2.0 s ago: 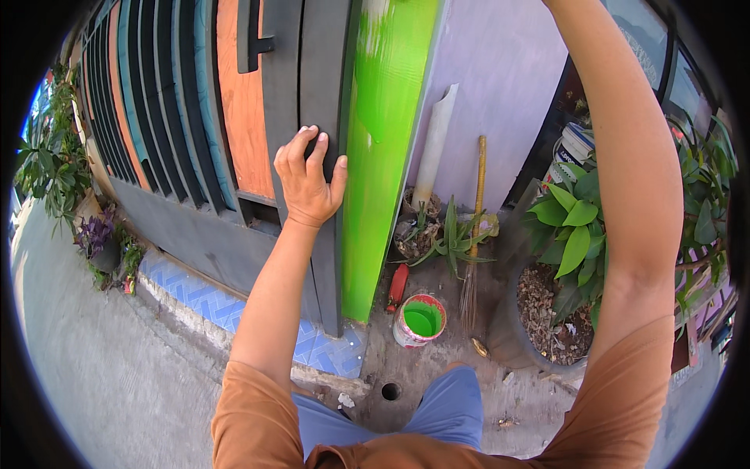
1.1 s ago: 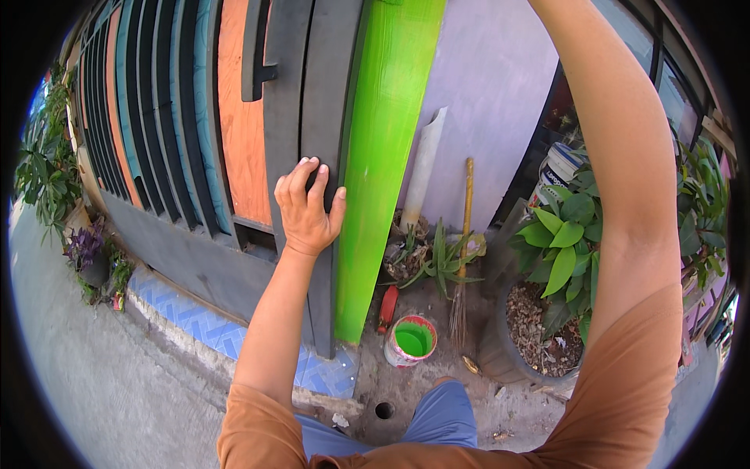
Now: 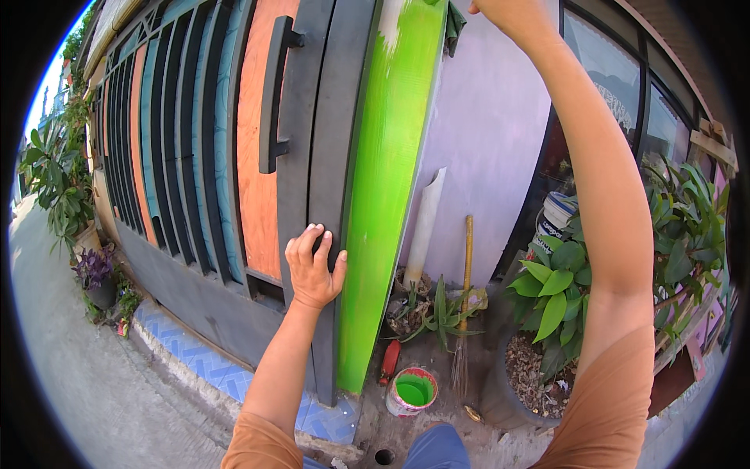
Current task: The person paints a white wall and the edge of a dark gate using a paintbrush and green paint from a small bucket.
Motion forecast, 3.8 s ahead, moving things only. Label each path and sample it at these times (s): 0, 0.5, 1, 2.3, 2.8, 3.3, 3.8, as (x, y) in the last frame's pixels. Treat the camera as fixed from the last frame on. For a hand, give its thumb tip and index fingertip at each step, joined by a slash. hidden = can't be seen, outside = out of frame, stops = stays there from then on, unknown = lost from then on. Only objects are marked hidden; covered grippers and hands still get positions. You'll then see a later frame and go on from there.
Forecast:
paintbrush coated in green paint: hidden hidden (400, 21) (396, 37) (389, 107) (384, 74) (378, 43)
right hand: outside outside (409, 48)/(405, 38) (417, 67)/(412, 61) (407, 151)/(402, 142) outside (374, 89)/(368, 87)

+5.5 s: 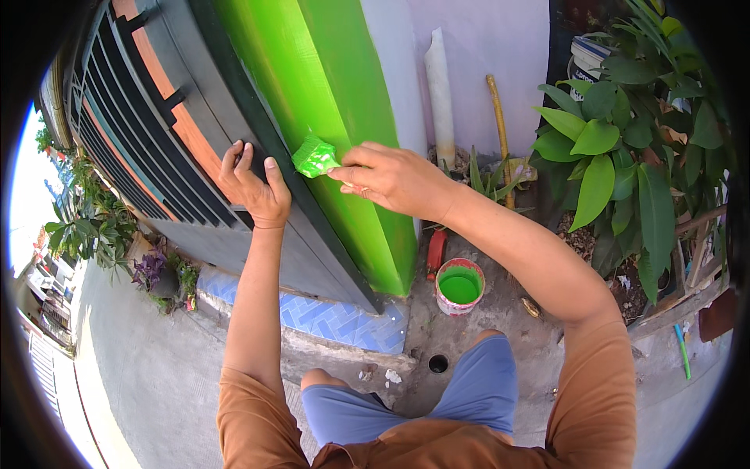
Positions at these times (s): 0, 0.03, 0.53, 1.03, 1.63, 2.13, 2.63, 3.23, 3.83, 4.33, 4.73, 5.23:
paintbrush coated in green paint: (321, 162) (323, 160) (308, 148) (251, 9) (293, 152) (273, 99) (255, 43) (355, 238) (350, 231) (345, 225) (336, 211) (323, 190)
left hand: (271, 159)/(248, 144) (269, 157)/(247, 143) (261, 153)/(240, 145) (263, 151)/(241, 144) (265, 153)/(243, 145) (276, 150)/(253, 141) (269, 151)/(256, 138) (268, 152)/(254, 137) (268, 150)/(253, 136) (251, 153)/(238, 141) stops
right hand: (350, 193)/(335, 173) (349, 192)/(335, 171) (307, 153)/(316, 146) (249, 21)/(261, 32) (289, 159)/(304, 159) unknown

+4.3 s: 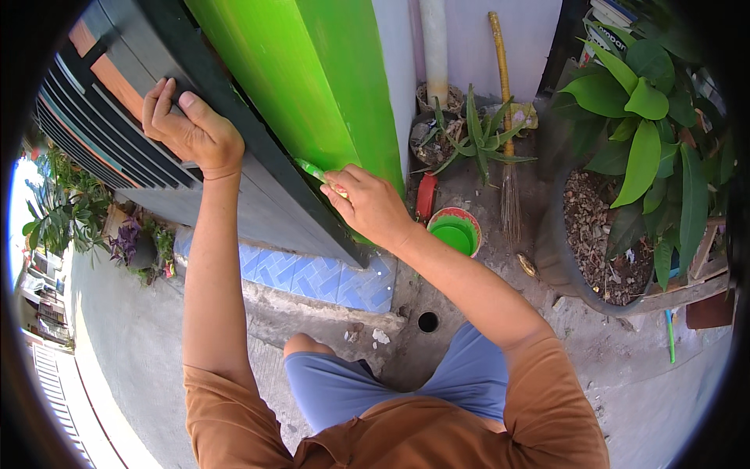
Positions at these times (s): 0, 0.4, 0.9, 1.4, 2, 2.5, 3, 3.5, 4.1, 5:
paintbrush coated in green paint: (318, 175) (304, 157) (285, 131) outside (305, 142) (359, 240) (338, 200) (367, 247) (344, 215) (288, 124)
left hand: (187, 95)/(172, 82) (186, 98)/(171, 84) (189, 97)/(174, 83) (204, 89)/(185, 75) (202, 139)/(188, 121) (299, 328)/(299, 328) (293, 324)/(291, 323) (245, 93)/(185, 75) (222, 97)/(175, 79) (233, 102)/(193, 76)
right hand: (325, 192)/(328, 177) (312, 175)/(317, 163) (292, 148)/(300, 137) outside (346, 191)/(320, 166) (362, 250)/(364, 240) (347, 218)/(350, 206) (369, 255)/(373, 249) (352, 233)/(354, 223) (295, 136)/(307, 116)

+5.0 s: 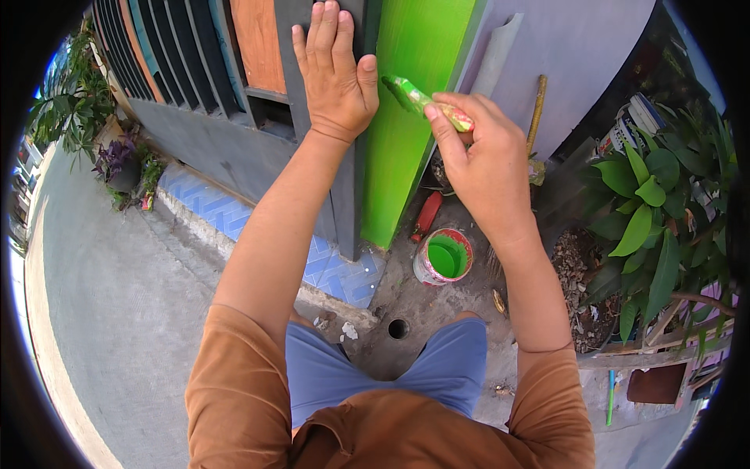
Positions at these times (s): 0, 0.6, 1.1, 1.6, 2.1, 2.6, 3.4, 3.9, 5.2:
paintbrush coated in green paint: (422, 102) (430, 42) (440, 178) (497, 155) (516, 83) (504, 112) (382, 246) (377, 249) (394, 167)
left hand: (373, 56)/(351, 10) (379, 55)/(357, 11) (371, 56)/(353, 11) (364, 57)/(338, 11) (361, 57)/(335, 12) (364, 55)/(337, 10) (372, 47)/(345, 1) stops
right hand: (428, 115)/(437, 104) (439, 60)/(451, 56) (454, 188)/(452, 175) (515, 156)/(513, 150) (537, 87)/(526, 88) (524, 124)/(517, 121) (383, 256)/(385, 250) (382, 257)/(385, 250) (396, 191)/(403, 179)

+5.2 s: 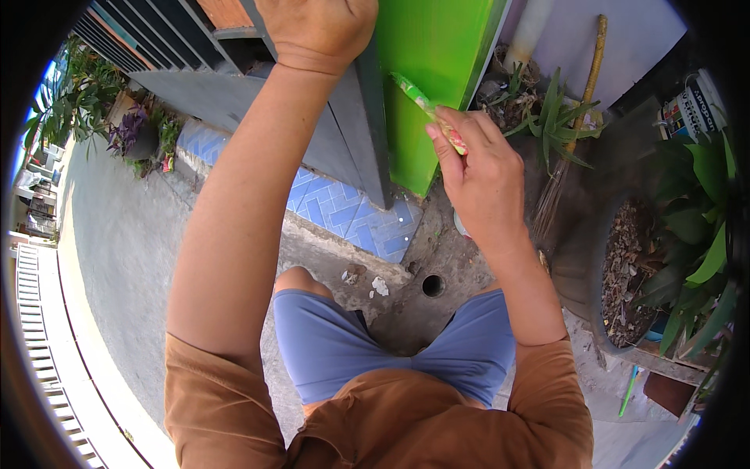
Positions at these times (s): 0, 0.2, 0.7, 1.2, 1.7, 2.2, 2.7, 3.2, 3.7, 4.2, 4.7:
paintbrush coated in green paint: (424, 106) (414, 174) (448, 145) (433, 188) (458, 201) (477, 180) (464, 164) (470, 158) (484, 137) hidden hidden
right hand: (428, 139)/(437, 122) (422, 189)/(428, 177) (455, 167)/(461, 154) (434, 202)/(440, 196) (467, 198)/(467, 198) (487, 183)/(481, 182) (481, 175)/(477, 171) (493, 160)/(487, 156) (503, 154)/(513, 132) unknown

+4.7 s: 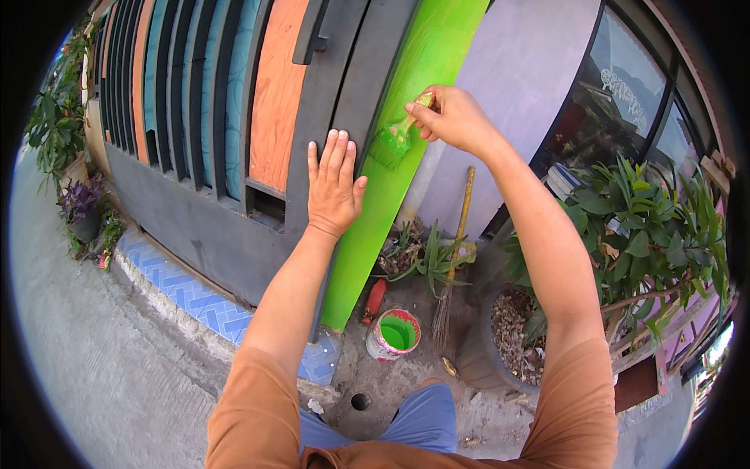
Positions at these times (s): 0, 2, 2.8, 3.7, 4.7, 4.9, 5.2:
paintbrush coated in green paint: (400, 132) (412, 81) hidden (502, 61) (399, 335) (392, 335) (398, 328)
left hand: (362, 176)/(353, 141) (360, 176)/(352, 141) (360, 177)/(354, 141) (356, 179)/(348, 144) (346, 162)/(342, 128) (341, 162)/(334, 126) (358, 168)/(348, 131)
right hand: (409, 104)/(422, 112) (421, 132)/(410, 111) outside (518, 73)/(522, 71) (398, 333)/(401, 332) (390, 335)/(394, 335) (400, 327)/(402, 326)

